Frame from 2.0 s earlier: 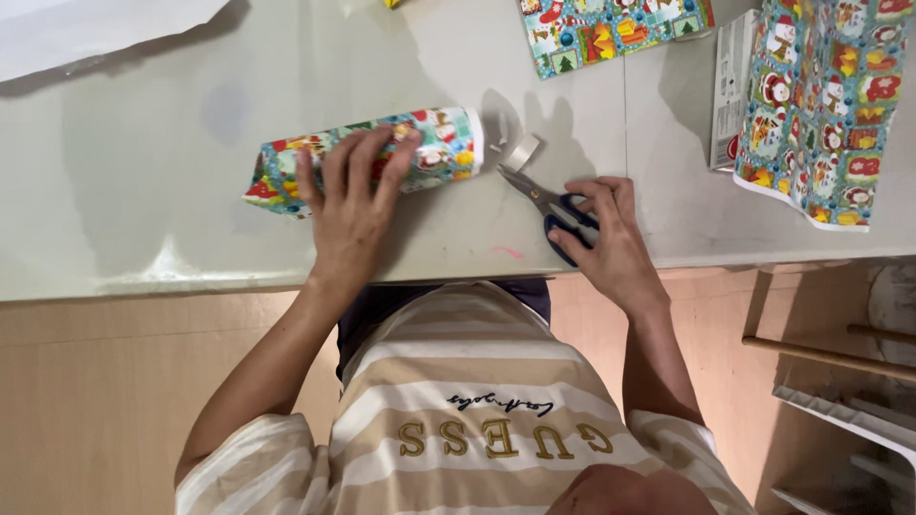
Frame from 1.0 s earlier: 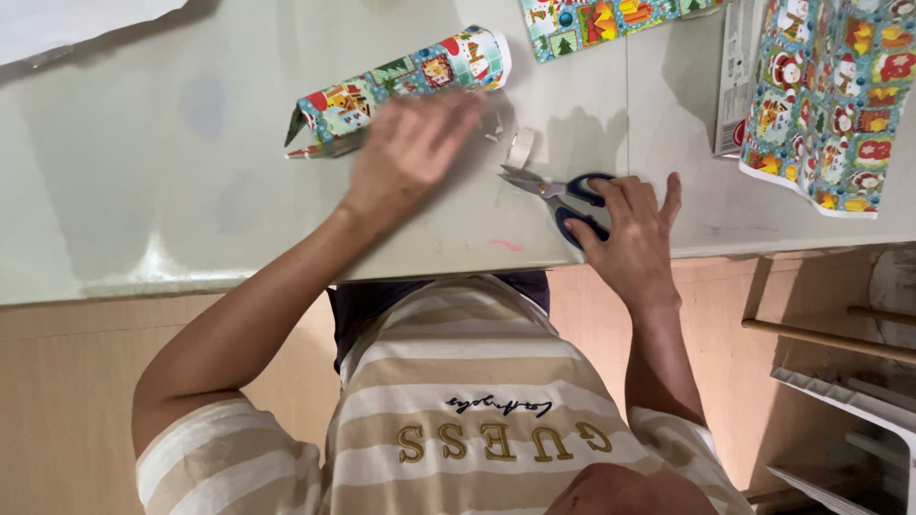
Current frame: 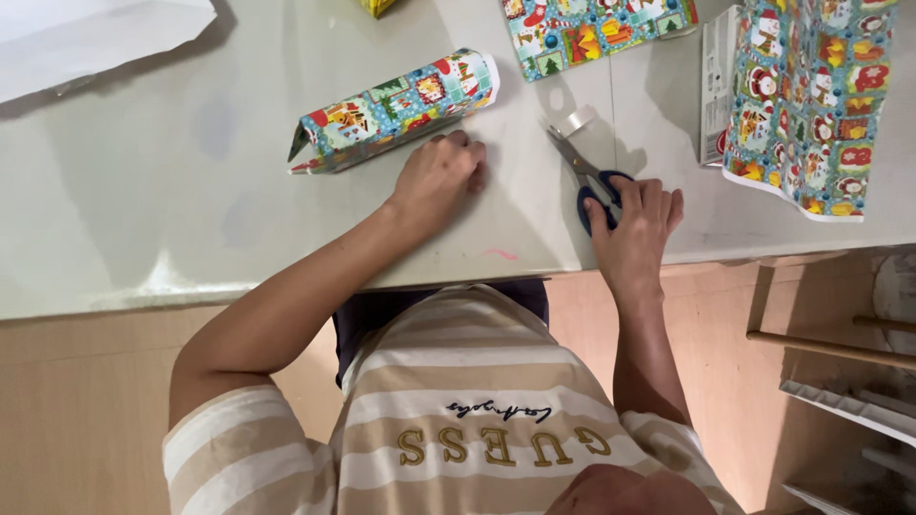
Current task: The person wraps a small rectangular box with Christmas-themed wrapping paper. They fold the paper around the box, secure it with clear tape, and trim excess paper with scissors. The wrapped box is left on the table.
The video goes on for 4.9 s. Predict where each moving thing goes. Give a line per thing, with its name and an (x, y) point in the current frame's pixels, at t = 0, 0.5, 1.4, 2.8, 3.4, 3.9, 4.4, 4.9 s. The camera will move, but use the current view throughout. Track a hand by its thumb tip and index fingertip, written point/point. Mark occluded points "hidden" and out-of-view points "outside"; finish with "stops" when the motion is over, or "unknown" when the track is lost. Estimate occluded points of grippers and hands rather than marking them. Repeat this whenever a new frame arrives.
box wrapped in Christmas paper: (396, 112) (396, 112) (396, 112) (439, 121) (428, 130) stops
blue-handled scissors: (587, 176) (583, 175) (565, 168) stops
left hand: (469, 181)/(468, 176) (458, 182)/(463, 167) (495, 194)/(500, 143) (397, 112)/(439, 104) (396, 132)/(427, 111) (397, 134)/(405, 109) (403, 138)/(410, 115) (396, 128)/(416, 118)
right hand: (589, 204)/(611, 180) (601, 202)/(619, 179) (577, 156)/(579, 157) (491, 211)/(509, 197) (484, 215)/(523, 143) (527, 178)/(566, 159) (541, 172)/(577, 151) (559, 154)/(541, 141)

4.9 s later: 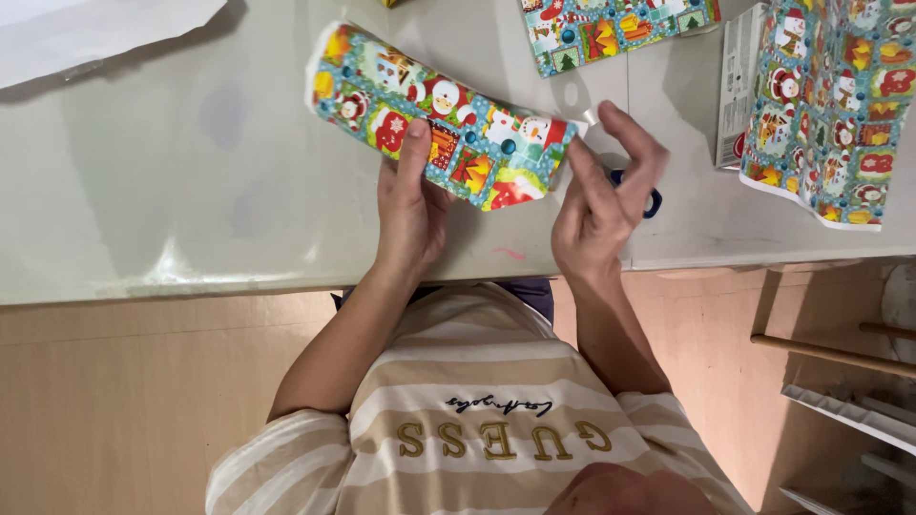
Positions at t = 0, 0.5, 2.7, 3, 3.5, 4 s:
box wrapped in Christmas paper: (438, 119) (425, 117) (309, 162) stops
blue-handled scissors: (618, 183) (618, 183) (601, 187) (601, 220) (592, 281) (566, 271)
roll of clear tape: (591, 116) (591, 116) (591, 116) (591, 116) (536, 232) (514, 215)
yellow cardboard box: (392, 3) (392, 3) (455, 14) (482, 59) (500, 100) (500, 100)
left hand: (413, 122)/(432, 111) (413, 131)/(406, 108) (429, 50)/outside (456, 125)/(404, 94) (546, 259)/(533, 198) (526, 229)/(507, 214)
right hand: (582, 154)/(564, 140) (509, 193)/(527, 158) (602, 224)/(620, 205) (608, 254)/(620, 238) (612, 296)/(597, 281) (579, 307)/(565, 278)

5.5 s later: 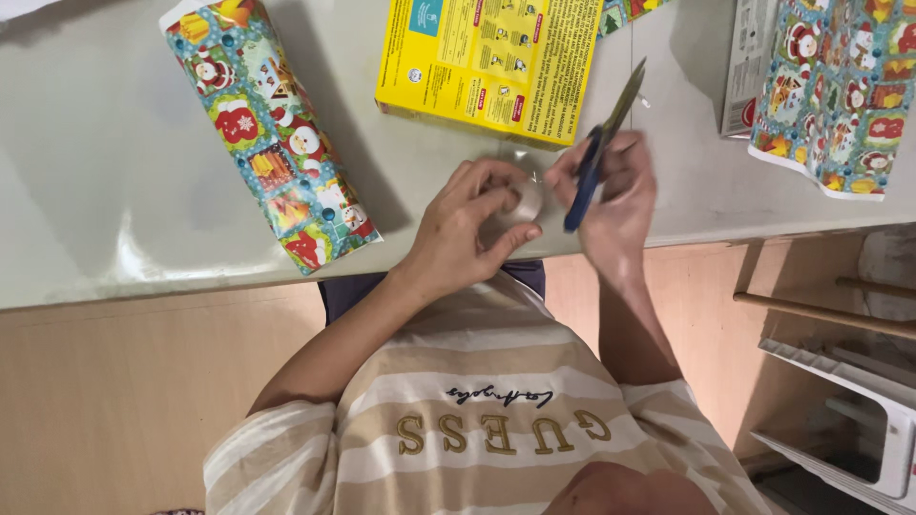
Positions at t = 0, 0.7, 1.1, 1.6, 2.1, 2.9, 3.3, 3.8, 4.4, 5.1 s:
blue-handled scissors: (598, 146) (584, 145) (591, 145) (582, 106) (600, 180) (572, 228) (569, 223) (597, 255) (574, 186) (581, 143)
roll of clear tape: (521, 199) (527, 198) (528, 197) (525, 189) (511, 199) (512, 209) (508, 209) (497, 230) (524, 244) (530, 216)
left hand: (534, 233)/(507, 217) (530, 239)/(521, 217) (531, 237)/(521, 214) (522, 215)/(513, 209) (517, 210)/(514, 214) (508, 210)/(514, 221) (507, 213)/(513, 225) (495, 252)/(496, 261) (525, 273)/(506, 267) (530, 235)/(526, 237)
right hand: (553, 169)/(600, 147) (541, 188)/(566, 157) (542, 187)/(577, 156) (552, 133)/(594, 110) (580, 221)/(593, 182) (579, 250)/(571, 251) (578, 245)/(579, 248) (610, 295)/(595, 274) (541, 236)/(554, 207) (545, 189)/(566, 167)

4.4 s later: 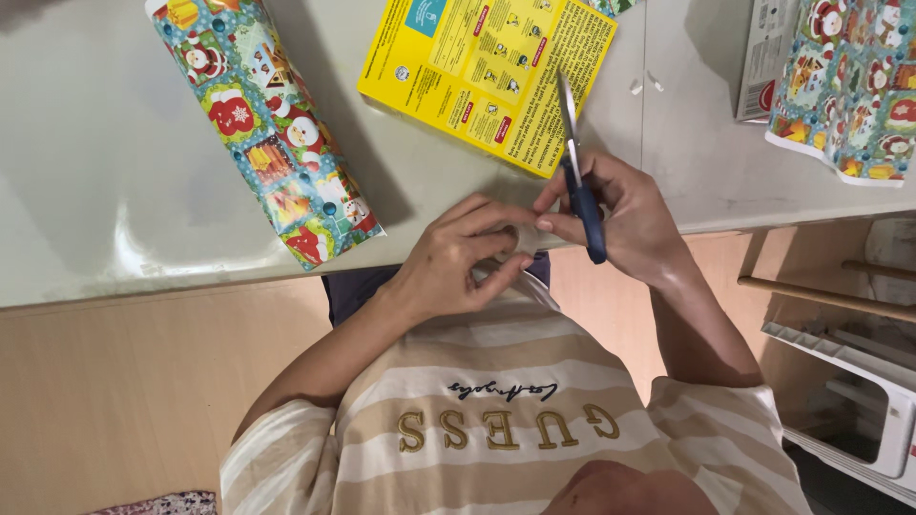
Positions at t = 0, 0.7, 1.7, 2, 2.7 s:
blue-handled scissors: (577, 170) (583, 123) (500, 93) (489, 89) (533, 116)
roll of clear tape: (515, 240) (527, 209) (478, 183) (477, 183) (475, 195)
left hand: (525, 263)/(505, 257) (531, 223)/(527, 224) (485, 189)/(480, 196) (485, 188)/(478, 195) (482, 206)/(478, 208)
right hand: (542, 224)/(555, 193) (546, 173)/(567, 150) (499, 129)/(525, 114) (507, 128)/(528, 93) (534, 179)/(558, 144)

